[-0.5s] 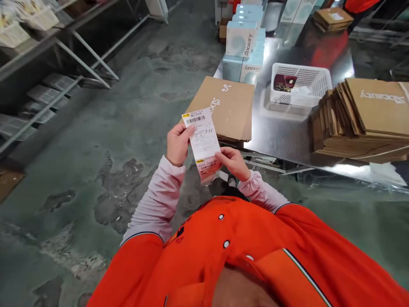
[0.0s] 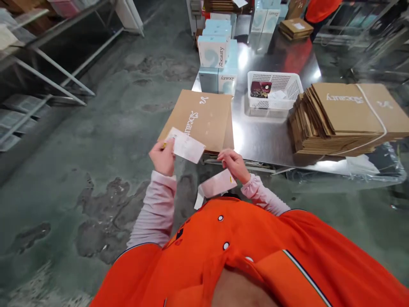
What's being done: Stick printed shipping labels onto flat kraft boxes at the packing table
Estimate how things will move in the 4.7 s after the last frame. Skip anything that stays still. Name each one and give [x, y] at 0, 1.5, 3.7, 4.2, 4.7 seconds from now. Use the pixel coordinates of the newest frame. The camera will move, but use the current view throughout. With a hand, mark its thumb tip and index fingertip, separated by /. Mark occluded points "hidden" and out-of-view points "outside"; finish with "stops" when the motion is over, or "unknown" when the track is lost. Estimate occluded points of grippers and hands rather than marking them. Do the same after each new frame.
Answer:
long strip of shipping labels: [216, 183] hidden hidden hidden [195, 205]
small white printed slip: [186, 146] [219, 159] hidden hidden [229, 168]
left hand: [178, 139]/[177, 143] [219, 161]/[218, 164] unknown
right hand: [221, 150]/[217, 156] [222, 141]/[228, 134] unknown

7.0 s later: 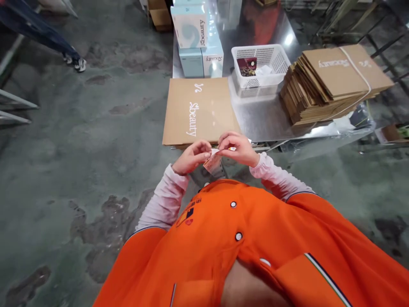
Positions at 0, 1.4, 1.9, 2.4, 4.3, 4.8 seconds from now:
long strip of shipping labels: [213, 162] hidden [228, 137] [222, 137] [197, 112] [231, 138]
flat kraft box: [199, 110] hidden [254, 99] [309, 97] [309, 97] hidden
flat kraft box: hidden hidden [206, 103] [206, 103] [224, 97] [266, 123]

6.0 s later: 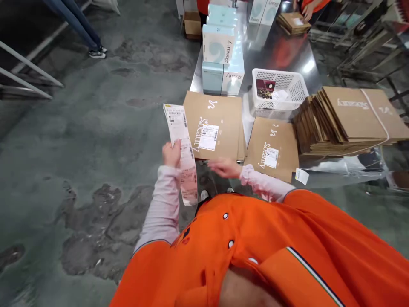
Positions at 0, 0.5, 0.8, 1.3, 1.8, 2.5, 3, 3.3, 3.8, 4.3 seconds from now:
long strip of shipping labels: [182, 153] [208, 128] [229, 147] [221, 164] [216, 163] [218, 155] [220, 147] [241, 171] [234, 182] [216, 163]
flat kraft box: [212, 126] [250, 109] [278, 142] [278, 142] [278, 142] [278, 142] hidden hidden hidden hidden
flat kraft box: hidden hidden [213, 125] [213, 125] [213, 125] [216, 124] [276, 136] [284, 144] stops
left hand: [180, 140]/[181, 142] [205, 127]/[206, 128] [232, 152]/[226, 147] [220, 150]/[218, 153] [220, 173]/[216, 173] unknown
right hand: [214, 165]/[210, 161] [276, 141]/[281, 134] [260, 156]/[261, 142] [220, 146]/[219, 144] [213, 122]/[216, 116] [236, 142]/[242, 137] [291, 148]/[301, 141] [247, 181]/[248, 148] [235, 161]/[230, 157] [215, 126]/[217, 126]

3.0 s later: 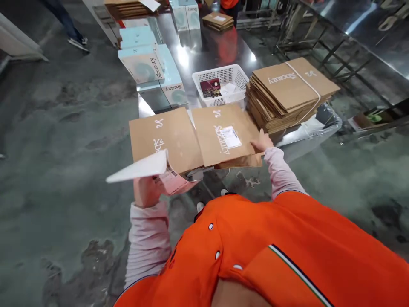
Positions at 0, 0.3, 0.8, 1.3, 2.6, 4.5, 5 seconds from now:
long strip of shipping labels: [157, 171] [188, 185] [186, 198] [177, 181] [166, 141] hidden hidden
flat kraft box: [225, 132] [234, 137] [234, 137] [234, 137] [234, 137] hidden hidden
flat kraft box: [165, 141] [165, 141] [165, 141] [165, 141] hidden [240, 132] [240, 132]
flat kraft box: hidden hidden hidden hidden [141, 147] [141, 147] [201, 127]
left hand: [161, 168]/[163, 163] [182, 172]/[181, 170] [178, 181]/[179, 180] [180, 182]/[180, 181] [164, 149]/[165, 148] unknown
right hand: [240, 138]/[250, 128] [207, 188]/[198, 155] [176, 178]/[176, 174] [163, 145]/[165, 143] unknown

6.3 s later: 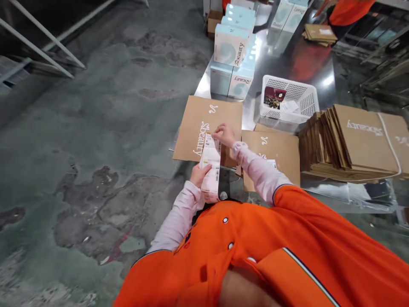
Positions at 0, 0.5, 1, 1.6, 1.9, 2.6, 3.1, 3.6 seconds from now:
long strip of shipping labels: [210, 171] [184, 162] [199, 131] [234, 167] [220, 177] [208, 178] [193, 139] [222, 143]
flat kraft box: [208, 130] [208, 130] [221, 125] [272, 154] stops
flat kraft box: hidden hidden hidden [211, 129] [211, 129] [211, 129] [212, 129] [261, 138]
left hand: [214, 165]/[210, 164] [184, 158]/[185, 161] [200, 133]/[200, 132] [234, 165]/[229, 161] [220, 160]/[217, 163] [207, 181]/[207, 181] [189, 137]/[189, 139] [223, 146]/[220, 146]
right hand: [212, 136]/[214, 137] [207, 172]/[201, 161] [248, 147]/[252, 142] [235, 165]/[231, 161] [222, 159]/[222, 157] [211, 129]/[215, 120] [232, 148]/[239, 142] [282, 158]/[294, 152]

